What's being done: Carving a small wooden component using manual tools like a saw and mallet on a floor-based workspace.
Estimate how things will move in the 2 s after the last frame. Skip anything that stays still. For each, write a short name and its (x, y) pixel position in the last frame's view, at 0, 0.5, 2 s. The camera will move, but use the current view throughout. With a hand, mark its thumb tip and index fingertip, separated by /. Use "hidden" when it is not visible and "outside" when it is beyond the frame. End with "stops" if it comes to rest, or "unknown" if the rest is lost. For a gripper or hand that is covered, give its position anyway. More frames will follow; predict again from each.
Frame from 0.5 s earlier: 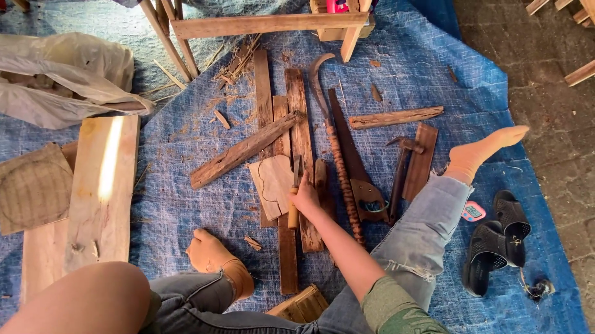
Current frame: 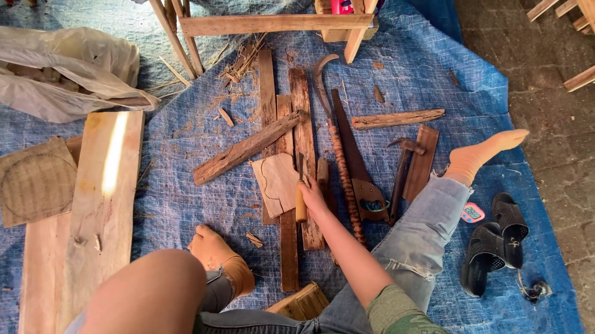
small wooden cutout with drawn outline: (277, 184) (277, 184) (282, 156)
right hand: (297, 184)/(309, 177) (304, 178)/(307, 176) (323, 171)/(323, 170)

